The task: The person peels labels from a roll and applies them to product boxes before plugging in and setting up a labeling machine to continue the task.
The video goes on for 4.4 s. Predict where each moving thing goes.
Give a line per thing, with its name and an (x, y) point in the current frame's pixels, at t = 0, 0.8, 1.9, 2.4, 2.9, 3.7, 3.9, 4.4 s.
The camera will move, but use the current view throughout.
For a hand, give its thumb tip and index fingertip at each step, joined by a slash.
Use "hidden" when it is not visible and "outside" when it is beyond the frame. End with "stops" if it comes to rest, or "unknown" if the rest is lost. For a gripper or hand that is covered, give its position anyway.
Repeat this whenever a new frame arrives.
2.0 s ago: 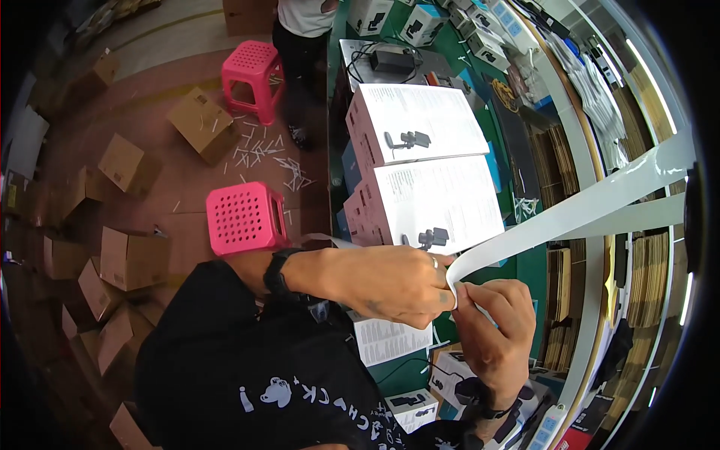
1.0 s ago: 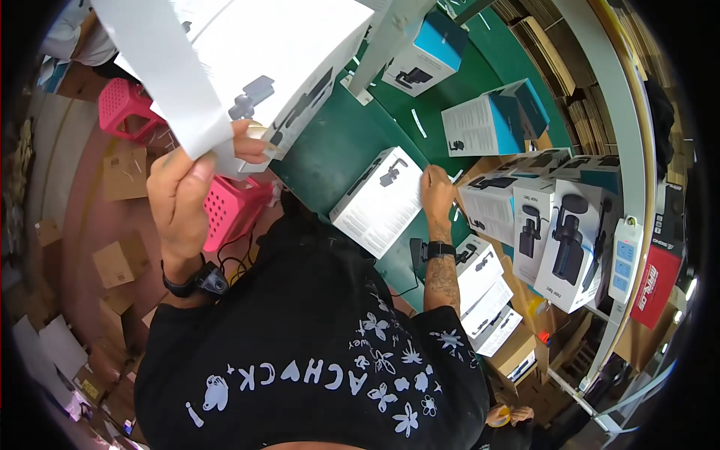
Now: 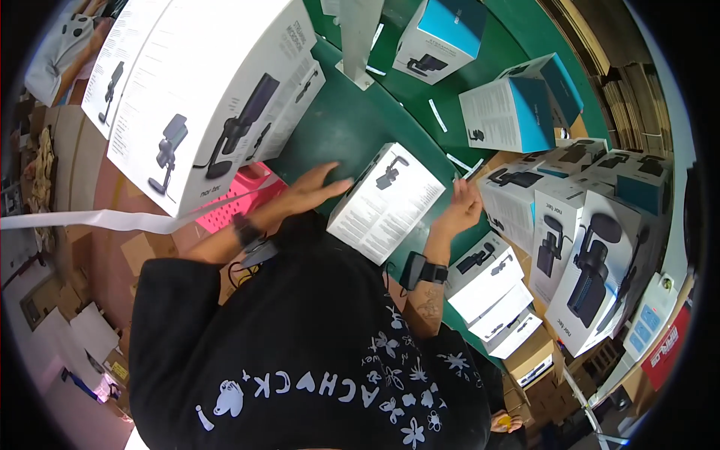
white microphone product box: (386, 202) (414, 210) (420, 209) (417, 210) (415, 209) (388, 229) (380, 225) (386, 224)
left hand: (351, 191)/(343, 165) (391, 219)/(378, 156) (397, 235)/(444, 209) (393, 233)/(454, 206) (393, 238)/(450, 196) (403, 216)/(419, 185) (396, 186)/(402, 172) (395, 170)/(388, 178)
right hand: (470, 190)/(467, 186) (485, 216)/(478, 209) (472, 211)/(463, 206) (467, 211)/(458, 205) (466, 208)/(457, 202) (442, 172)/(442, 172) (414, 154)/(419, 151) (418, 148)/(422, 145)

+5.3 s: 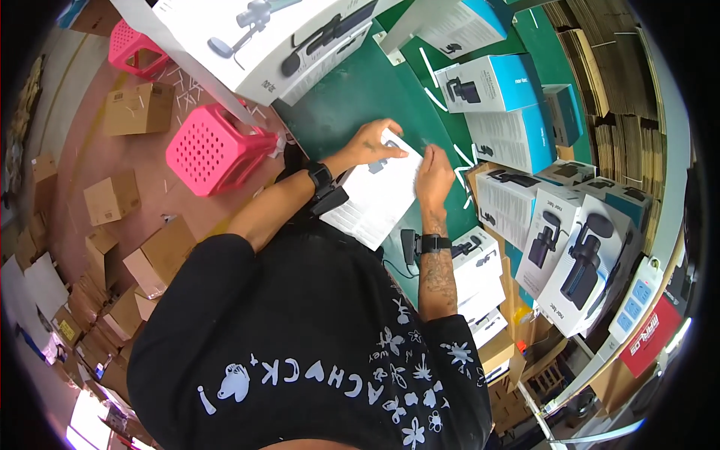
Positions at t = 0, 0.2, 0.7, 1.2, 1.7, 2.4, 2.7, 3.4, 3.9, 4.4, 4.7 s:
white microphone product box: (374, 191) (372, 192) (371, 192) (376, 193) (404, 198) (397, 177) (376, 178) stops
left hand: (406, 155)/(399, 133) (406, 156)/(397, 137) (405, 155)/(397, 135) (409, 150)/(394, 136) (348, 192)/(339, 162) (380, 146)/(370, 128) (194, 48)/(146, 31) (98, 162)/(117, 101) (53, 173)/(86, 108) (68, 147)/(71, 100) (101, 155)/(70, 130)
right hand: (433, 149)/(433, 149) (424, 152)/(426, 150) (416, 161)/(418, 153) (424, 149)/(426, 140) (452, 197)/(442, 207) (399, 225)/(397, 231) (477, 142)/(469, 141) outside/(126, 24) unknown

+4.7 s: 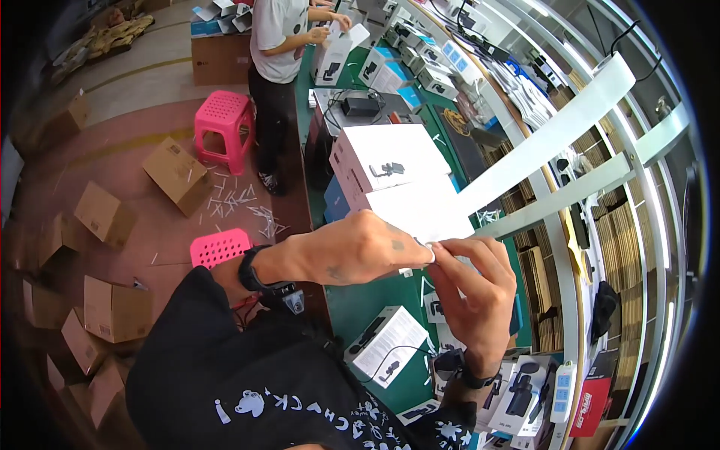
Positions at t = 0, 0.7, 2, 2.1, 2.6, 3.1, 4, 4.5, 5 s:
long white label backing strip: (529, 155) (503, 184) (382, 202) (382, 202) (382, 202) (382, 202) (382, 202) (382, 202) (350, 296)
white microphone product box: (387, 345) (387, 345) (376, 350) (376, 349) (376, 351) (372, 347) hidden hidden hidden
pink plastic stool: (222, 253) (222, 253) (222, 253) (222, 253) (222, 253) (222, 253) (230, 267) (234, 259) (258, 237)
left hand: (407, 268)/(426, 257) (437, 278)/(445, 270) (403, 323)/(401, 310) (403, 322)/(401, 310) (402, 325)/(404, 309) (388, 329)/(377, 304) (247, 289)/(238, 286) (221, 269)/(213, 265) (243, 250)/(235, 249)
right hand: (442, 269)/(438, 248) (457, 283)/(463, 267) (417, 325)/(420, 321) (417, 325)/(420, 320) (414, 329)/(415, 324) (413, 318)/(410, 320) (310, 324)/(311, 319) (248, 261)/(268, 254) (312, 315)/(314, 315)

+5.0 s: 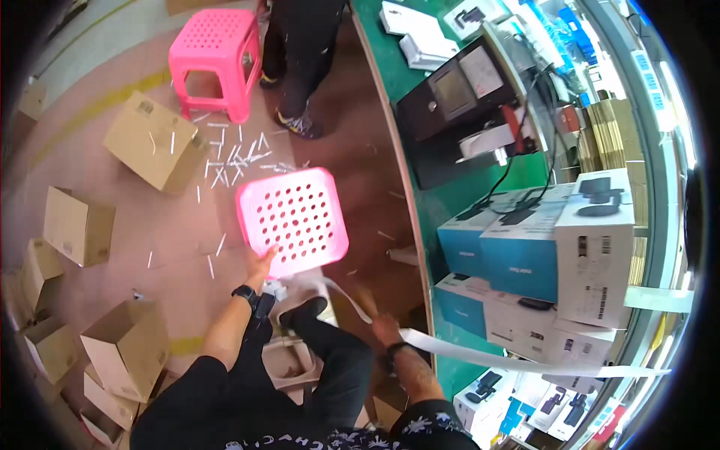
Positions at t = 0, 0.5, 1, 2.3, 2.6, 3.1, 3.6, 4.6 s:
long white label backing strip: (472, 355) (495, 380) (543, 342) stops
pink plastic stool: (292, 222) (263, 221) stops
silver-topped labeling machine: (467, 112) (467, 112) (467, 112) (444, 97) (338, 137) (305, 228) (315, 222) (316, 214)
black power adapter with cord: (545, 100) (545, 100) (545, 100) (545, 100) (545, 100) (545, 100) (545, 100) (310, 221)
left hand: (276, 246)/(261, 240) (319, 160)/(311, 151) (476, 28)/(454, 46) outside/(412, 10) (238, 67)/(236, 128) (246, 241)/(251, 267) (256, 239)/(258, 254) (229, 206)/(217, 186)
right hand: (377, 322)/(377, 321) (379, 370)/(381, 365) (379, 316)/(386, 295) (549, 96)/(535, 123) (448, 106)/(442, 132) (353, 203)/(362, 220) (369, 207)/(367, 210) (285, 419)/(301, 415)

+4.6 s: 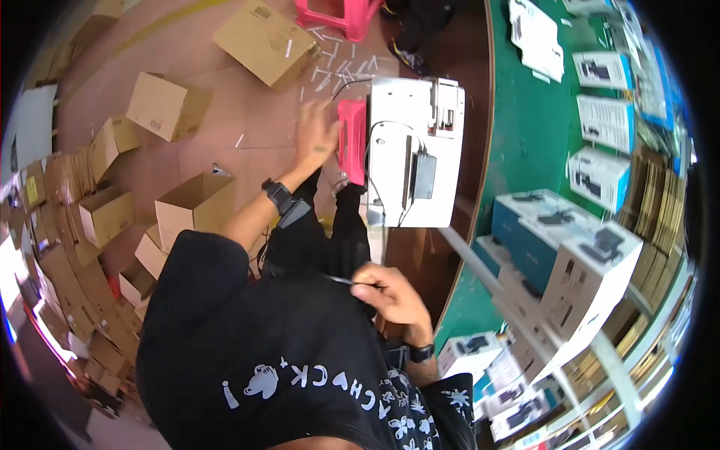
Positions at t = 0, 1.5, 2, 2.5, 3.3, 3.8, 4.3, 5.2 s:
black power adapter with cord: (423, 177) (270, 193) outside outside outside outside outside (519, 45)
left hand: (339, 122)/(331, 104) (295, 163)/(296, 163) outside (372, 11)/(372, 9) outside/(377, 4) (408, 8)/(401, 15) (447, 19)/(451, 24) (482, 53)/(514, 31)
right hand: (353, 290)/(362, 291) outside (648, 360)/(658, 333) unknown

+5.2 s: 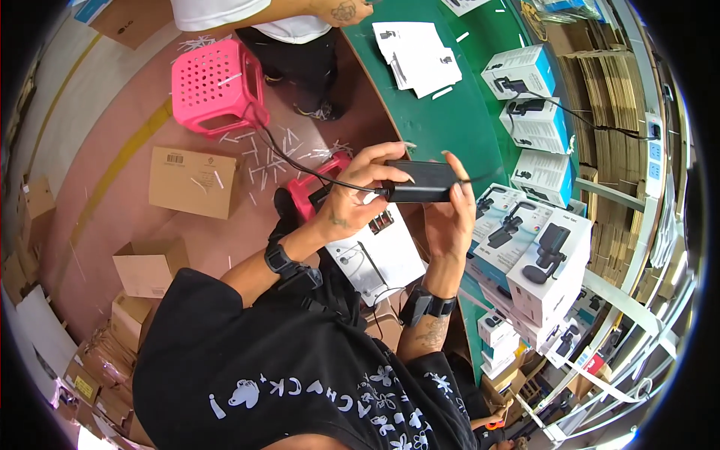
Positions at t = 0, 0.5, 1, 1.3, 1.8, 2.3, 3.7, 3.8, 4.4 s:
black power adapter with cord: (420, 181) (425, 190) (519, 218) (513, 209) (557, 216) (514, 275) (391, 157) (393, 153) (352, 178)
left hand: (391, 201)/(410, 172) (396, 200)/(397, 176) (453, 242)/(469, 185) (479, 234)/(503, 176) (502, 262)/(539, 190) (492, 304)/(515, 246) (297, 206)/(290, 200) (300, 199)/(292, 190) (366, 199)/(360, 159)
right hand: (459, 185)/(449, 157) (445, 207)/(449, 174) (553, 228)/(545, 195) (551, 222)/(550, 182) (585, 238)/(576, 197) (534, 311)/(558, 243) (390, 148)/(395, 150) (392, 144)/(398, 145) (627, 158)/(611, 149)

